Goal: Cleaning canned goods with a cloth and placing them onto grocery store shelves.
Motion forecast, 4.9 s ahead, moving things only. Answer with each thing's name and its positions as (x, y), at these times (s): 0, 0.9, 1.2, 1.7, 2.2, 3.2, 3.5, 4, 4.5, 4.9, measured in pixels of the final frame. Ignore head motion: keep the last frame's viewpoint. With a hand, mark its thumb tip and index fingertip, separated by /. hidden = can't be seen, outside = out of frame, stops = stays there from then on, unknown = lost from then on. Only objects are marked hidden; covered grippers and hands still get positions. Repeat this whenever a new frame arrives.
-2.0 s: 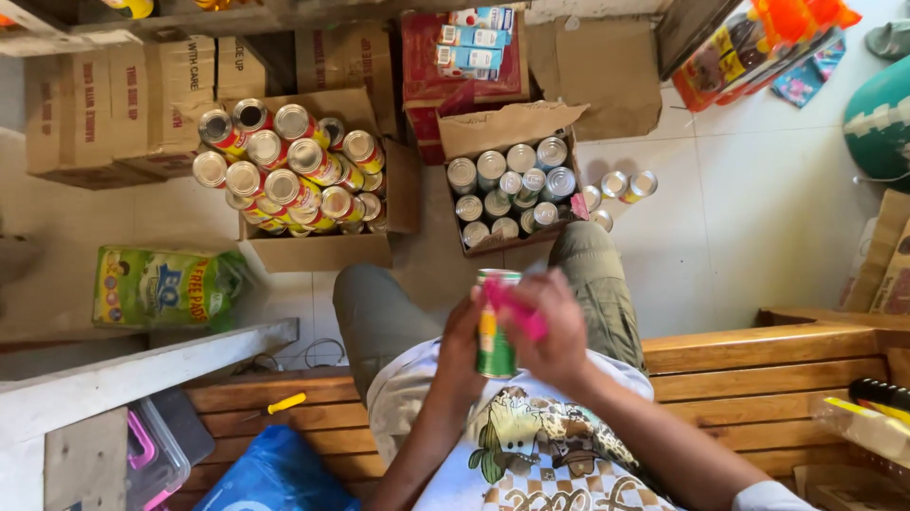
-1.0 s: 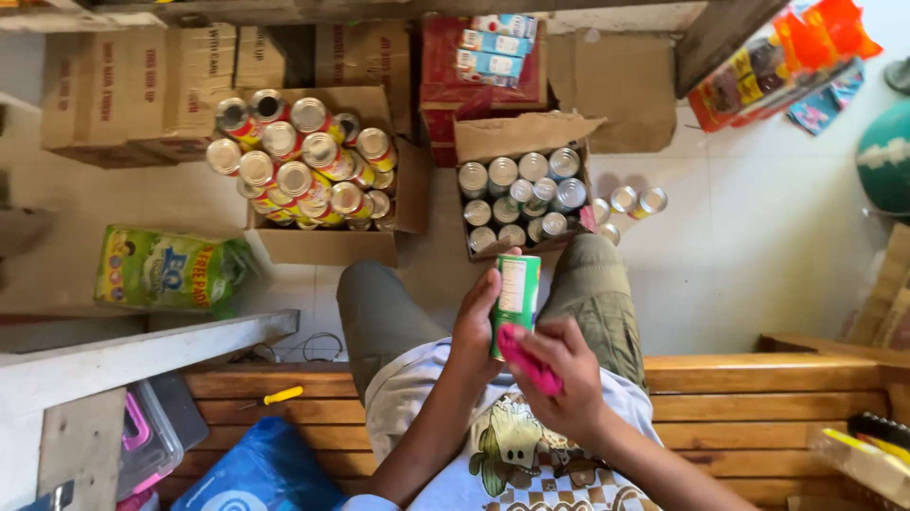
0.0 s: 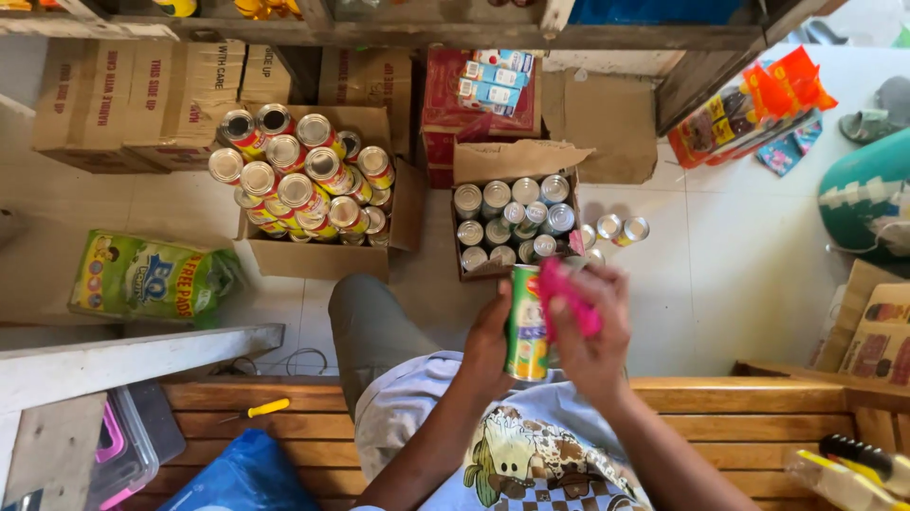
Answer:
green juice can: (528, 322) (536, 324) (536, 313) (553, 338) (544, 344) (536, 334) (542, 339) (545, 332) (546, 331) (539, 324)
pink cloth: (567, 298) (627, 283) (583, 345) (596, 299) (591, 312) (610, 357) (604, 355) (598, 363) (595, 359) (595, 355)
left hand: (500, 286)/(533, 299) (512, 295)/(536, 299) (531, 349)/(529, 286) (540, 306)/(553, 282) (523, 309)/(552, 313) (549, 359)/(564, 313) (551, 359)/(569, 313) (554, 352)/(569, 307) (552, 355)/(568, 307) (551, 340)/(566, 302)
right hand: (550, 306)/(562, 283) (624, 258)/(627, 260) (579, 332)/(580, 323) (587, 305)/(600, 284) (578, 316)/(590, 293) (595, 372)/(587, 326) (584, 367)/(576, 343) (586, 357)/(585, 348) (577, 359)/(573, 339) (581, 358)/(575, 343)

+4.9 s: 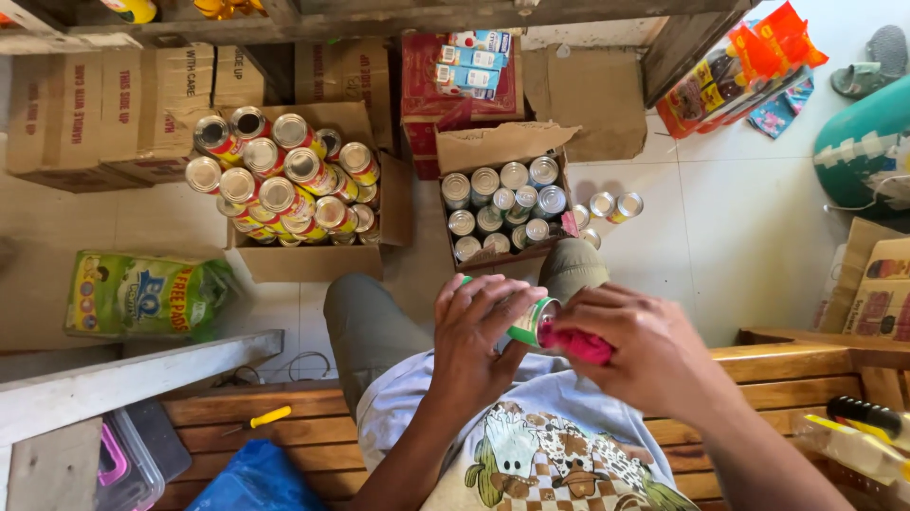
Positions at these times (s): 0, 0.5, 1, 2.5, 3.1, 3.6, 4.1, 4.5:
pink cloth: (577, 343) (613, 318) (606, 351) (572, 342) (576, 354) (574, 332) (581, 340) (576, 326)
left hand: (535, 330)/(545, 291) (518, 336)/(513, 280) (532, 354)/(525, 296) (529, 341)/(537, 295) (536, 339)/(549, 298) stops
right hand: (564, 347)/(556, 333) (592, 320)/(584, 299) (593, 343)/(567, 338) (569, 349)/(558, 331) (566, 352)/(566, 348) (563, 330)/(557, 329) (565, 334)/(564, 325) (563, 326)/(563, 322)

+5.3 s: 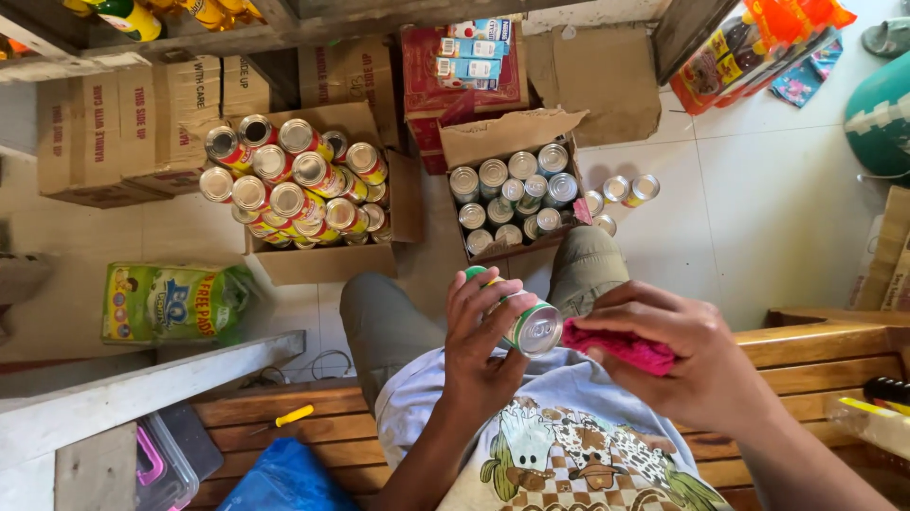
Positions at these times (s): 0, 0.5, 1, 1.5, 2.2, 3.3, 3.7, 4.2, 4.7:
green juice can: (518, 314) (525, 317) (531, 324) (533, 332) (536, 324) (538, 327) (531, 323) (530, 325) (527, 333)
pink cloth: (620, 346) (588, 379) (585, 375) (581, 340) (581, 364) (586, 354) (583, 343) (577, 363) (566, 351)
left hand: (533, 340)/(535, 300) (538, 342)/(543, 299) (541, 349)/(549, 301) (543, 357)/(551, 299) (541, 349)/(552, 297) (557, 347)/(558, 299) (542, 345)/(549, 295) (543, 346)/(548, 298) (539, 355)/(544, 304)
right hand: (599, 364)/(577, 330) (581, 377)/(549, 346) (574, 374)/(549, 354) (569, 340)/(562, 312) (568, 362)/(556, 348) (567, 358)/(555, 336) (572, 347)/(560, 322) (569, 362)/(555, 335) (558, 345)/(546, 326)

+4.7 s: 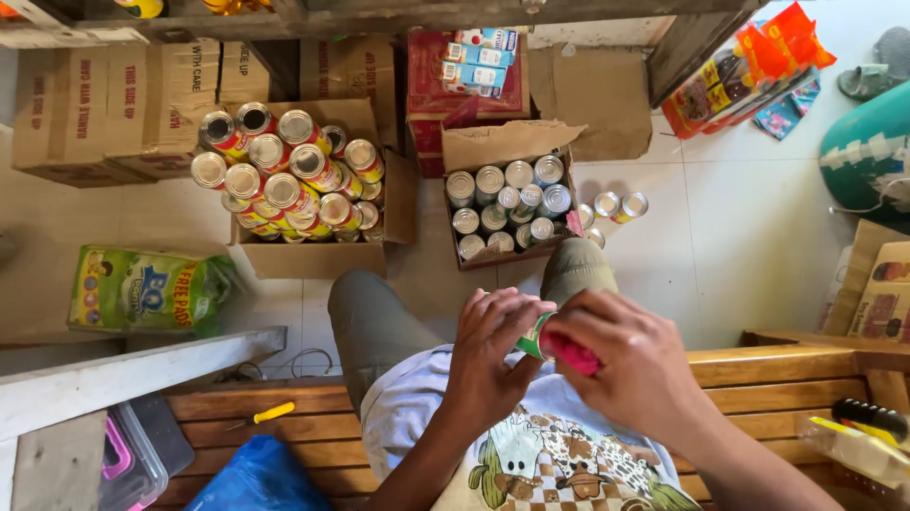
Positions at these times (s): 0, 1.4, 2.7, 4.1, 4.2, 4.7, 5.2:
green juice can: (530, 334) (528, 359) (532, 345) (526, 333) (527, 334) stops
pink cloth: (570, 352) (642, 353) (581, 367) (579, 375) (584, 358) (584, 373) (597, 341)
left hand: (541, 356)/(549, 305) (560, 404)/(546, 329) (546, 363)/(551, 313) (533, 352)/(542, 306) (535, 352)/(543, 307) (534, 354)/(546, 308) (538, 360)/(545, 307)
right hand: (562, 346)/(552, 327) (611, 369)/(598, 340) (561, 363)/(550, 336) (568, 362)/(553, 349) (572, 348)/(560, 332) (576, 362)/(558, 348) (581, 338)/(570, 318)

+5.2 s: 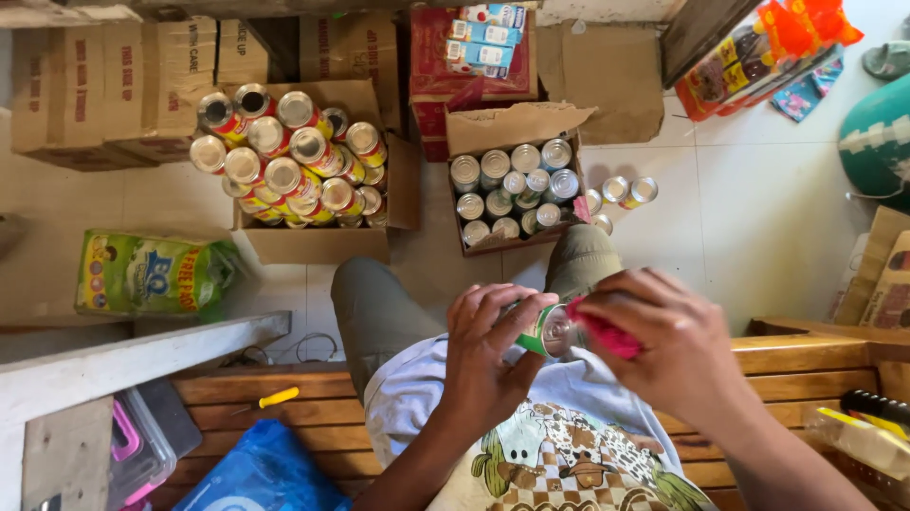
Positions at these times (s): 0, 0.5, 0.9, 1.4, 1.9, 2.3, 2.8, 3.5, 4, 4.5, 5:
pink cloth: (604, 331) (643, 306) (649, 320) (609, 336) (590, 361) (594, 345) (597, 342) (588, 337) (589, 360) (581, 365) (584, 349)
left hand: (543, 349)/(552, 296) (562, 365)/(550, 310) (561, 359)/(551, 303) (551, 343)/(557, 300) (548, 340)/(554, 293) (555, 348)/(560, 300) (554, 346)/(558, 298) (548, 344)/(557, 297) stops
right hand: (588, 327)/(577, 307) (619, 317)/(613, 290) (615, 326)/(611, 299) (585, 349)/(575, 321) (570, 365)/(556, 343) (575, 340)/(565, 312) (577, 335)/(567, 320) (574, 334)/(565, 320) (575, 359)/(570, 342) (563, 361)/(555, 349) (562, 348)/(558, 329)

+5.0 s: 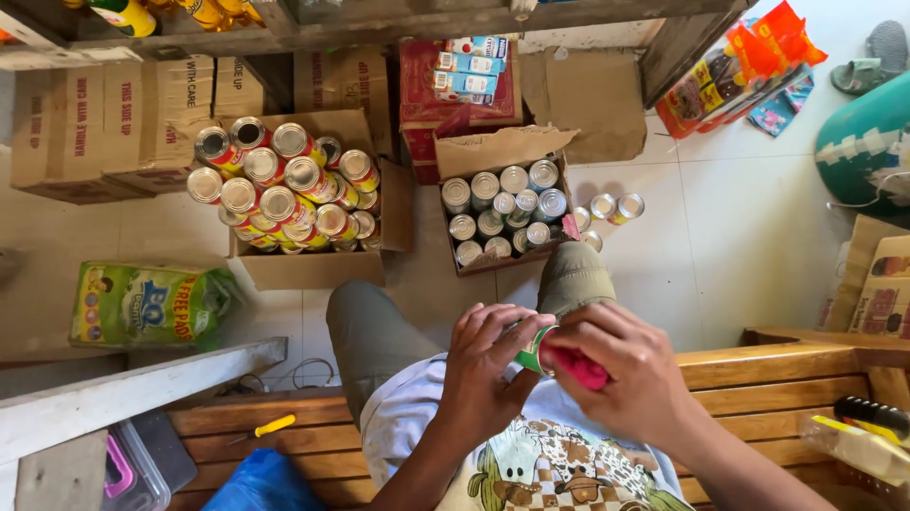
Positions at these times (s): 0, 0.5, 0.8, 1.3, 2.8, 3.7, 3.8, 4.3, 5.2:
green juice can: (530, 348) (532, 348) (491, 329) (483, 316) (491, 323) (485, 314) (479, 312) (478, 313) (474, 328)
pink cloth: (576, 365) (589, 352) (625, 323) (565, 353) (553, 342) (554, 377) (564, 371) (571, 372) (551, 349)
left hand: (540, 368)/(548, 317) (547, 372)/(545, 316) (478, 327)/(480, 292) (451, 302)/(489, 296) (474, 312)/(497, 314) (453, 303)/(477, 295) (445, 301)/(467, 290) (438, 299)/(473, 291) (440, 305)/(490, 301)
right hand: (554, 365)/(550, 347) (561, 351)/(559, 331) (601, 325)/(604, 308) (541, 355)/(539, 326) (539, 341)/(540, 325) (533, 375)/(534, 358) (539, 375)/(537, 359) (564, 348)/(546, 330) (548, 343)/(546, 332)

